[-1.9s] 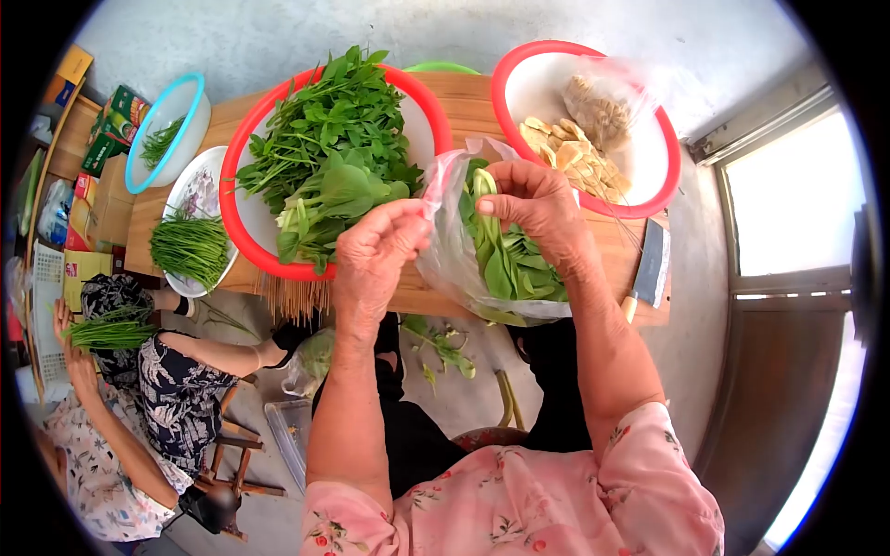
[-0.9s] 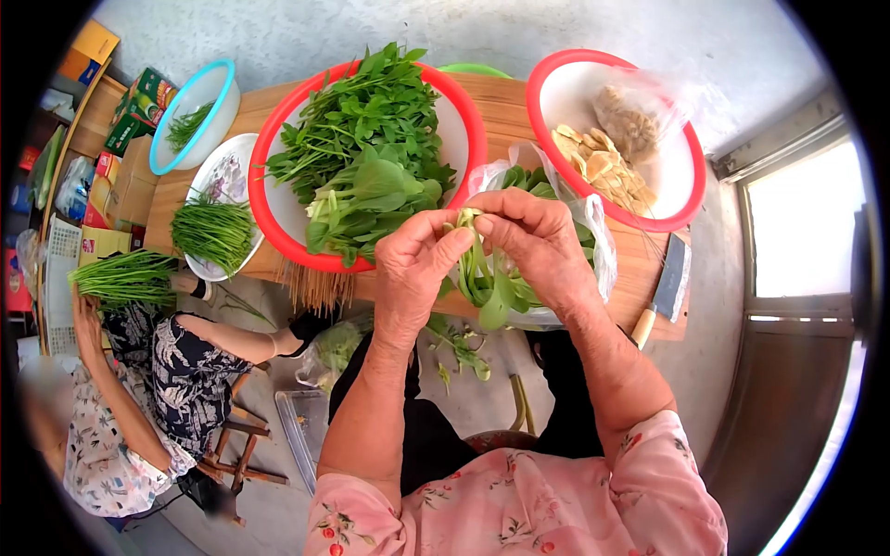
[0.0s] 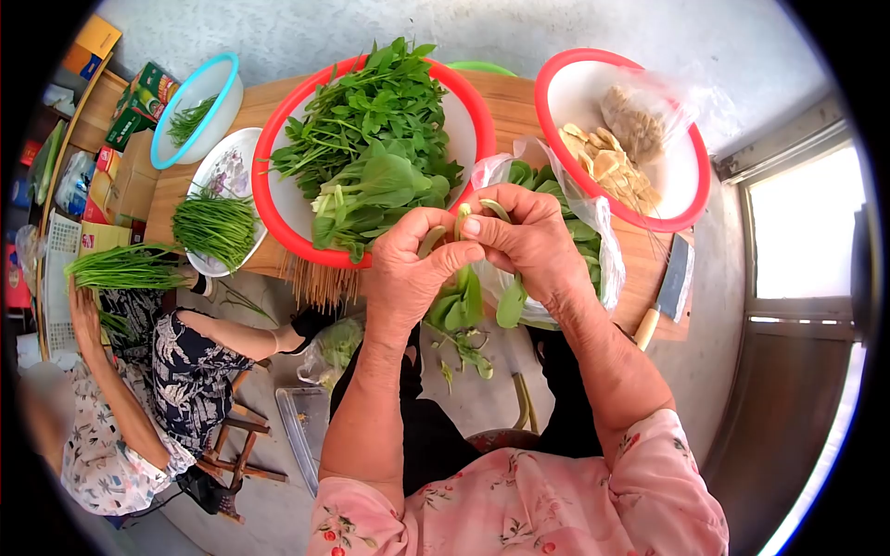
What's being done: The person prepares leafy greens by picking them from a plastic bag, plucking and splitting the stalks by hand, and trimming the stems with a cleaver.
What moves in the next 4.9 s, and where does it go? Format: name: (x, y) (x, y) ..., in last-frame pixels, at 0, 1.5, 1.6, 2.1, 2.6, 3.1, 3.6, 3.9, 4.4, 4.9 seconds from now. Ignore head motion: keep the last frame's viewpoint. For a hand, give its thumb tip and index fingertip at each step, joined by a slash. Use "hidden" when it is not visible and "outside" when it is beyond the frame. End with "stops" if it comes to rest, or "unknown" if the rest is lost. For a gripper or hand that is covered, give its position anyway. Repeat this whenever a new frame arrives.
small bok choy: (469, 271) (473, 280) (466, 274) (465, 271) (459, 272) (459, 266) (471, 258) (469, 263) (468, 267) (444, 224)
left hand: (474, 239)/(463, 230) (442, 239)/(457, 239) (443, 222)/(458, 220) (453, 219)/(456, 216) (452, 220)/(455, 219) (460, 225)/(468, 227) (440, 202)/(458, 186) (444, 211)/(451, 197) (448, 206)/(461, 201) (433, 201)/(397, 167)
right hand: (465, 220)/(463, 213) (482, 227)/(465, 233) (487, 203)/(472, 207) (480, 196)/(474, 199) (469, 234)/(466, 224) (500, 192)/(499, 189) (460, 219)/(457, 192) (454, 218)/(441, 197) (462, 209)/(450, 188) (476, 178)/(471, 157)

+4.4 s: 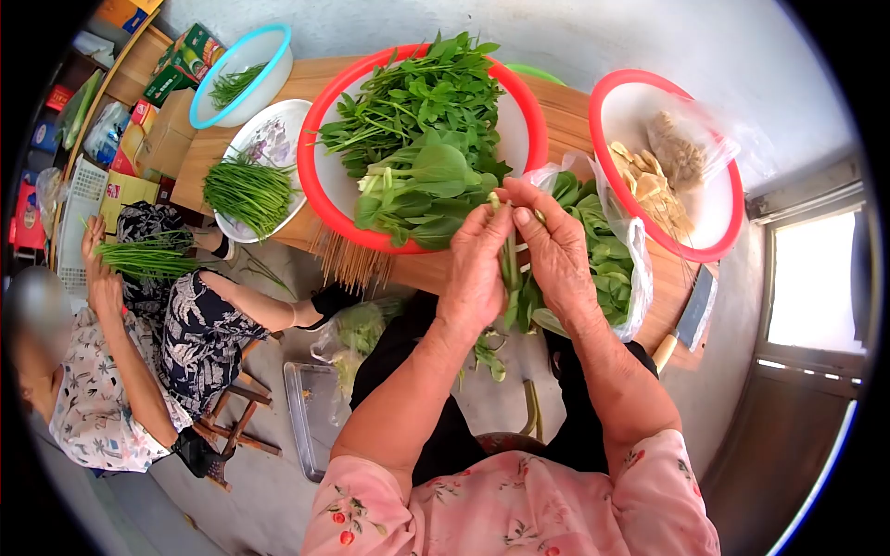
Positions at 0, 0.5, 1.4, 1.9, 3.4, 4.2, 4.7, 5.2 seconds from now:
small bok choy: (515, 267) (493, 222) (434, 201) (446, 192) (436, 194) stops
small bok choy: hidden hidden hidden hidden (581, 250) (572, 316) (501, 458) (527, 499)
left hand: (506, 205)/(518, 202) (493, 197)/(457, 158) (415, 225)/(432, 191) (424, 214)/(440, 179) (538, 265)/(552, 250) (560, 277)/(558, 248) (510, 430)/(503, 416) (524, 476)/(525, 455)
right hand: (519, 210)/(509, 187) (541, 182)/(533, 161) (567, 192)/(558, 183) (596, 199)/(584, 191) (602, 257)/(588, 252) (583, 280)/(587, 248) (525, 437)/(518, 424) (533, 472)/(523, 455)

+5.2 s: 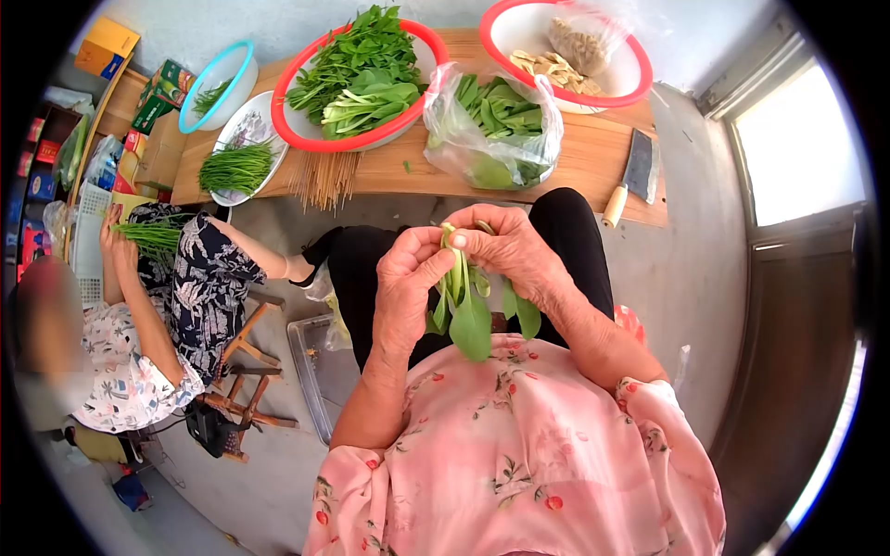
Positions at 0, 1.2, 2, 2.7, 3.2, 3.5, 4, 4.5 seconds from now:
small bok choy: (469, 289) (481, 284) (481, 272) (461, 293) (458, 272) (447, 285) (441, 294) (447, 300)
left hand: (451, 252)/(450, 236) (485, 271)/(484, 259) (478, 255)/(475, 246) (468, 270)/(473, 276) (450, 247)/(466, 245) (463, 254)/(472, 258) (458, 254)/(470, 272) (460, 250)/(474, 271)
right hand: (452, 234)/(446, 232) (486, 215)/(478, 227) (477, 240)/(474, 235) (505, 228)/(503, 224) (478, 248)/(476, 239) (479, 257)/(471, 240) (480, 269)/(472, 249) (487, 270)/(474, 251)

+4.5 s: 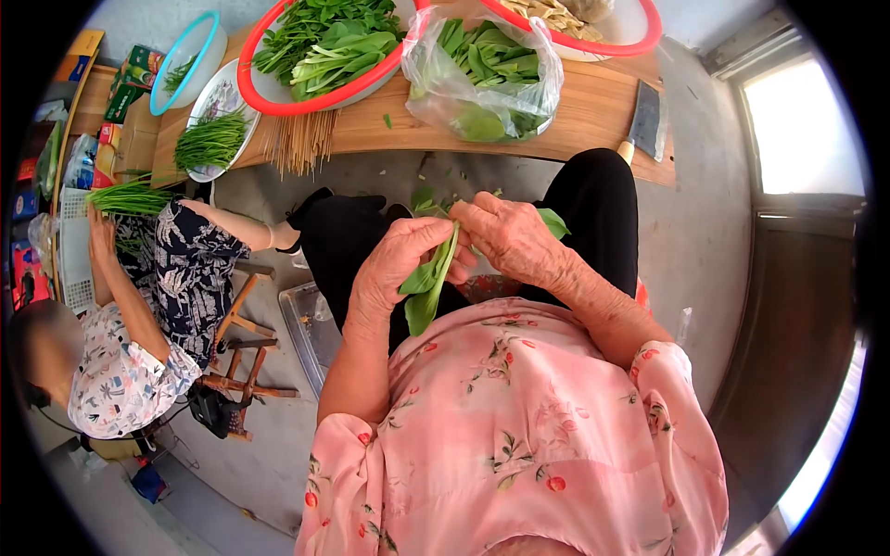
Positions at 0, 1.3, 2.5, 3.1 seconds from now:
small bok choy: (434, 274) (450, 257) (449, 260) (457, 240)
left hand: (446, 217)/(463, 239) (444, 218)/(461, 225) (448, 234)/(443, 243) (428, 200)/(444, 188)
right hand: (478, 237)/(463, 217) (461, 212)/(463, 196) (477, 228)/(462, 219) (446, 186)/(442, 199)

